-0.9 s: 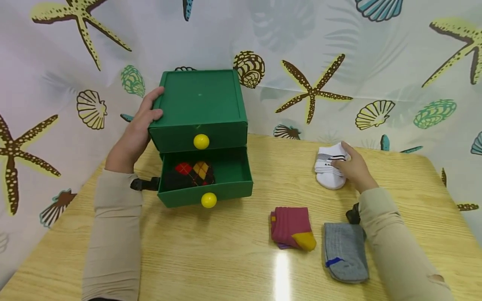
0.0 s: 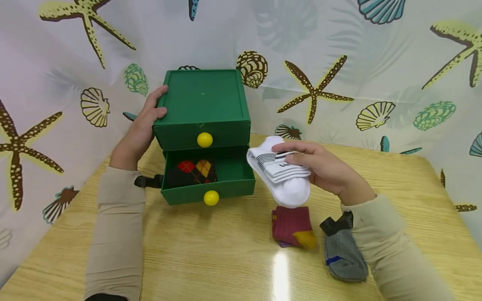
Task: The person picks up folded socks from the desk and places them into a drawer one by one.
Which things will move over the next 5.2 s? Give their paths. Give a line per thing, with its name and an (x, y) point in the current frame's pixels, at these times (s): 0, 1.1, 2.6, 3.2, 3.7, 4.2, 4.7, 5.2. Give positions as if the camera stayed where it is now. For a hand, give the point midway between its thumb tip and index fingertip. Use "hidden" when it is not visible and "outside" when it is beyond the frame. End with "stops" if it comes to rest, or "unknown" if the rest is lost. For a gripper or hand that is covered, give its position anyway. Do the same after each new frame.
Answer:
white socks with black stripes: (280, 171) (223, 168) (223, 163) (226, 164) (226, 164) (225, 159) (224, 154) hidden
green drawer with yellow knob: (209, 181) (209, 181) (209, 181) (209, 181) (209, 183) (209, 176) (208, 167) (207, 160)
right hand: (264, 154) (220, 147) (216, 172) (206, 194) (199, 191) (198, 182) (198, 171) (198, 163)

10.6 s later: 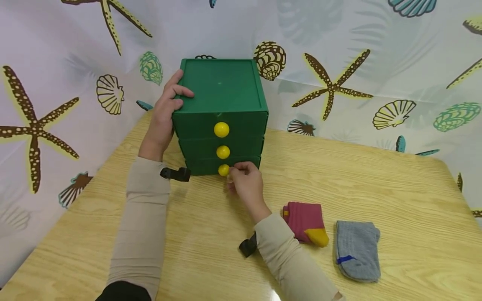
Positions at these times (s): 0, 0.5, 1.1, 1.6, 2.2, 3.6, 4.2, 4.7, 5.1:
green drawer with yellow knob: (222, 167) (221, 167) (222, 169) (223, 174) (223, 183) (223, 193) stops
maroon socks with yellow patch: (305, 222) (305, 222) (305, 222) (305, 222) (305, 222) (301, 223) (303, 220) (300, 194) (251, 173)
left hand: (179, 104) (179, 105) (177, 94) stops
right hand: (220, 164) (211, 164) (212, 168) (214, 177) (216, 191) (277, 203) (285, 208) (287, 173) (244, 154)

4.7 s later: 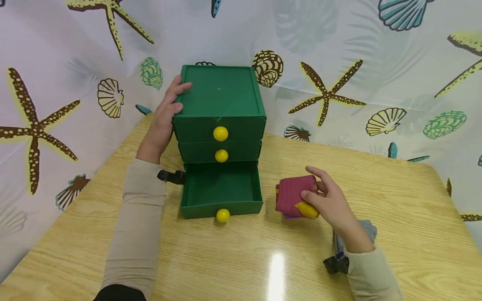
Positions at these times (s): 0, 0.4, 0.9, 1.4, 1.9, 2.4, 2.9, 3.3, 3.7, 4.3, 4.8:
maroon socks with yellow patch: (297, 197) (249, 176) (203, 189) (203, 192) (206, 192) stops
gray socks with blue stripe: (359, 239) (359, 239) (359, 239) (359, 239) (359, 239) (368, 255) (362, 257) (356, 258) (338, 241) (260, 193) (231, 182)
right hand: (284, 176) (242, 158) (202, 179) (203, 183) (248, 180) (325, 202) (337, 225) (332, 236) (316, 218) (250, 175) (229, 169)

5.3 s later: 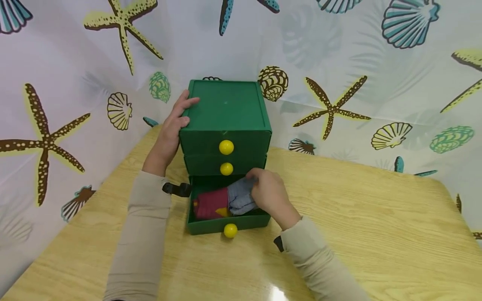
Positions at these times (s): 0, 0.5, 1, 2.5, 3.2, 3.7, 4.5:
green drawer with yellow knob: (229, 212) (229, 212) (229, 212) (227, 209) (228, 203) (227, 191) (227, 181)
maroon socks with yellow patch: (211, 204) (211, 204) (211, 204) (211, 202) (213, 193) (212, 182) hidden
gray socks with blue stripe: (242, 196) (237, 200) (245, 192) (245, 195) (246, 187) (246, 180) hidden
right hand: (239, 179) (230, 181) (220, 214) (218, 218) (218, 204) (217, 191) (217, 180)

